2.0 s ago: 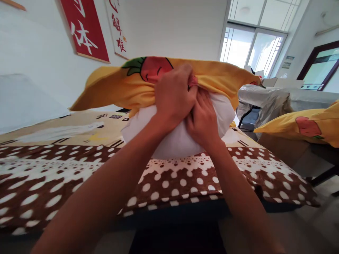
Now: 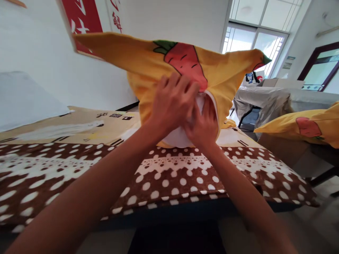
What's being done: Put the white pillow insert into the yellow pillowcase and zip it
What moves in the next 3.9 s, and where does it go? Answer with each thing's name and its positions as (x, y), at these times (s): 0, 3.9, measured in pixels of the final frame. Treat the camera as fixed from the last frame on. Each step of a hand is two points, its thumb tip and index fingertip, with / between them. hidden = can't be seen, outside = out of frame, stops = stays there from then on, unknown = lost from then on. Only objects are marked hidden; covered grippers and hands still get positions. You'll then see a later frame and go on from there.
yellow pillowcase: (175, 78) (170, 113)
left hand: (193, 94)/(193, 92) (126, 110)/(126, 107)
right hand: (182, 118)/(194, 97) (229, 126)/(229, 124)

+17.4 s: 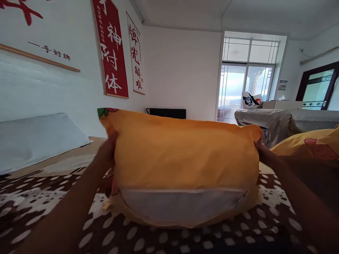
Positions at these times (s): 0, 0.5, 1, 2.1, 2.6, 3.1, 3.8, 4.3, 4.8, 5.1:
yellow pillowcase: (183, 166) (180, 153) (186, 178) (186, 170) (188, 168) (185, 163) (183, 158) (193, 128) (178, 122) (184, 143)
white pillow insert: (183, 205) (180, 186) (191, 158) (191, 147) (190, 146) hidden hidden (173, 121) hidden hidden
left hand: (119, 132)/(121, 141) (119, 124)/(117, 134) (168, 151)/(168, 148) (179, 148)/(174, 152) (175, 145)/(166, 150) unknown
right hand: (251, 141)/(248, 145) (248, 128)/(247, 130) (215, 152)/(214, 148) (204, 151)/(209, 157) (210, 146)/(218, 152) (207, 138)/(212, 142) (207, 131)/(209, 133) (195, 119)/(207, 122) (213, 109)/(220, 116) (206, 160)/(213, 162)

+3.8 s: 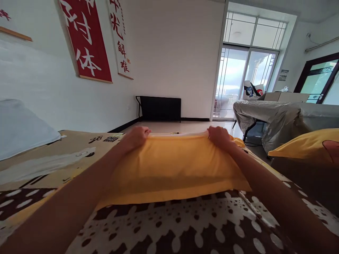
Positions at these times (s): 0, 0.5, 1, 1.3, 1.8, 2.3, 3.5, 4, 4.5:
yellow pillowcase: (177, 166) (193, 132) (171, 118) (180, 145) (179, 154) (177, 166) (184, 126) (161, 147) hidden
white pillow insert: hidden (162, 120) hidden hidden hidden hidden (172, 192) (166, 201) hidden
left hand: (151, 130)/(148, 136) (136, 111)/(137, 119) unknown
right hand: (210, 130)/(211, 132) (200, 123)/(221, 127) (224, 102)/(231, 113) (207, 167)/(215, 168) (225, 165)/(225, 165) (255, 149)/(247, 142) (277, 107)/(272, 107) (270, 108)/(265, 113) unknown

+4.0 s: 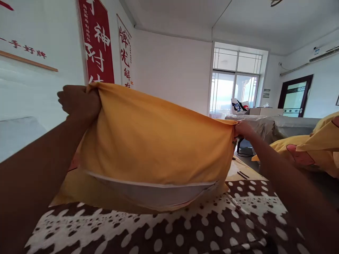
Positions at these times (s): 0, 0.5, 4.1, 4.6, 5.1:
yellow pillowcase: (159, 152) hidden (92, 136) (166, 166) (169, 181)
white pillow insert: (162, 193) hidden (116, 186) (167, 186) (172, 183)

